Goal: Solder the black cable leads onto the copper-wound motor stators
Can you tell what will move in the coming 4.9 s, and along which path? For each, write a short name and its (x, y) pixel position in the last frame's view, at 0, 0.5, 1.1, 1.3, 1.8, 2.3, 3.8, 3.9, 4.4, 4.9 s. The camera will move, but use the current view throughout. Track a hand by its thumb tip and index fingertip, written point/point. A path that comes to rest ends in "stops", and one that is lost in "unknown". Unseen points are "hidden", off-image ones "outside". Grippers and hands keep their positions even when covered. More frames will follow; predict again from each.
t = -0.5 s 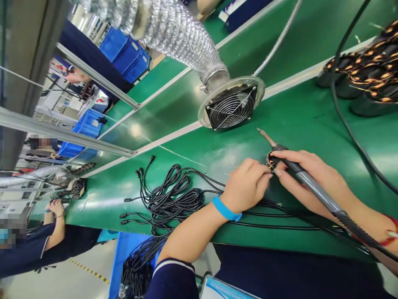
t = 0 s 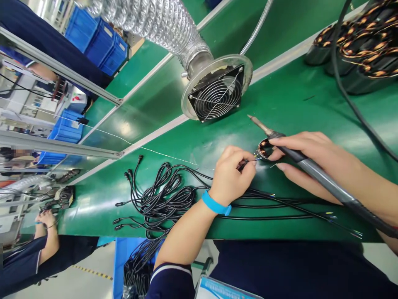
soldering iron: (306, 164) (312, 158) (334, 186) (331, 187) (332, 185) (332, 182) (331, 153) (314, 149) (298, 154) (289, 160)
thin silver solder wire: (168, 157) (171, 154) (178, 155) (180, 155) (182, 155) (182, 156) (182, 154) (182, 154) (179, 152) (171, 153)
left hand: (250, 161)/(254, 164) (248, 157)/(252, 160) (250, 157)/(252, 160) (250, 157)/(253, 160) (251, 157)/(254, 160) (251, 158)/(253, 162) (251, 157)/(253, 161) (251, 157)/(253, 161) (250, 157)/(252, 158) (258, 157)/(241, 162)
right hand: (277, 159)/(266, 143) (275, 150)/(270, 128) (311, 190)/(310, 183) (307, 188)/(303, 179) (317, 190)/(312, 181) (316, 196)/(313, 176) (289, 148)/(272, 129) (275, 150)/(264, 129) (272, 152)/(263, 137) (267, 160)/(253, 144)

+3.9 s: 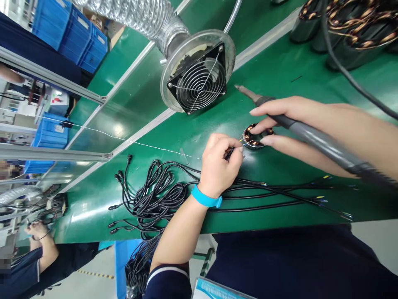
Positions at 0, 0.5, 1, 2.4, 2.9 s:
soldering iron: (302, 131) (285, 138) (277, 146) (292, 131) (309, 133)
copper-wound motor stator: (257, 136) (253, 135) (255, 145) (249, 140) (159, 112)
black cable with leads: (229, 152) (229, 151) (232, 151) (216, 140) hidden
thin silver solder wire: (167, 149) (163, 148) (154, 150) (151, 144) (130, 139)
left hand: (239, 146)/(241, 150) (238, 146)/(239, 147) (245, 145)/(229, 153) (218, 135)/(223, 143) (190, 120)/(188, 123)
right hand: (261, 136)/(249, 114) (259, 139)/(249, 123) (255, 148)/(240, 132) (261, 129)/(255, 110) (275, 128)/(256, 115)

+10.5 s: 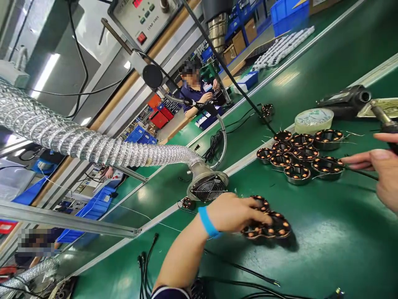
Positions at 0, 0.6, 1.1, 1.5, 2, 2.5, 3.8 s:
soldering iron: hidden hidden (289, 195) (266, 200) (251, 235) (255, 231) (267, 237)
copper-wound motor stator: hidden (273, 189) (269, 191) (261, 203) (243, 237) (247, 235) (250, 224)
black cable with leads: (243, 268) (243, 268) (243, 268) (243, 268) (243, 268) (243, 268) (236, 253)
thin silver solder wire: (165, 225) (152, 219) (172, 226) (163, 244) (166, 237) (168, 234) (176, 229)
left hand: (252, 218)/(267, 221) (215, 199)/(219, 199) (221, 242)/(221, 244) (229, 247)/(226, 248) (231, 230)/(230, 236) (238, 232)/(236, 238) (248, 256)/(242, 255)

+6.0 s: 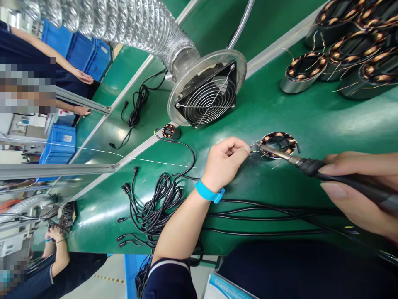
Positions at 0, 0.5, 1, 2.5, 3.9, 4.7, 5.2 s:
soldering iron: hidden hidden (340, 173) (333, 182) (327, 170) (293, 160) (359, 190)
black cable with leads: (236, 152) (235, 151) (236, 150) (234, 152) (234, 152) (237, 156) (239, 160)
left hand: (250, 147)/(247, 154) (250, 147)/(246, 154) (250, 146)/(247, 153) (249, 148)/(247, 155) (249, 148)/(247, 153) (251, 156)/(249, 161) (254, 161)/(252, 164)

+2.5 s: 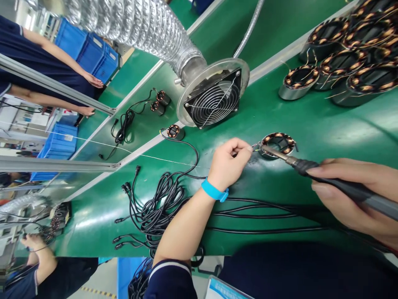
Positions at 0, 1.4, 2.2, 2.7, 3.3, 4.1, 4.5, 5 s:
soldering iron: (330, 178) (324, 164) (294, 154) (353, 185) (352, 192) (355, 189) (352, 168) (307, 164)
black cable with leads: (237, 152) (237, 151) (240, 156) (243, 160) stops
left hand: (252, 147)/(250, 154) (252, 147)/(250, 152) (254, 154)/(252, 159) (257, 159)/(255, 162) (256, 158)/(253, 160) (256, 157)/(252, 160) (257, 155)/(251, 158) (258, 156)/(255, 159)
right hand: (313, 187)/(310, 162) (299, 170)/(296, 142) (267, 146)/(258, 130) (315, 185)/(310, 169) (322, 193)/(316, 187) (326, 190)/(322, 181) (303, 159)/(288, 135) (280, 152)/(270, 134)

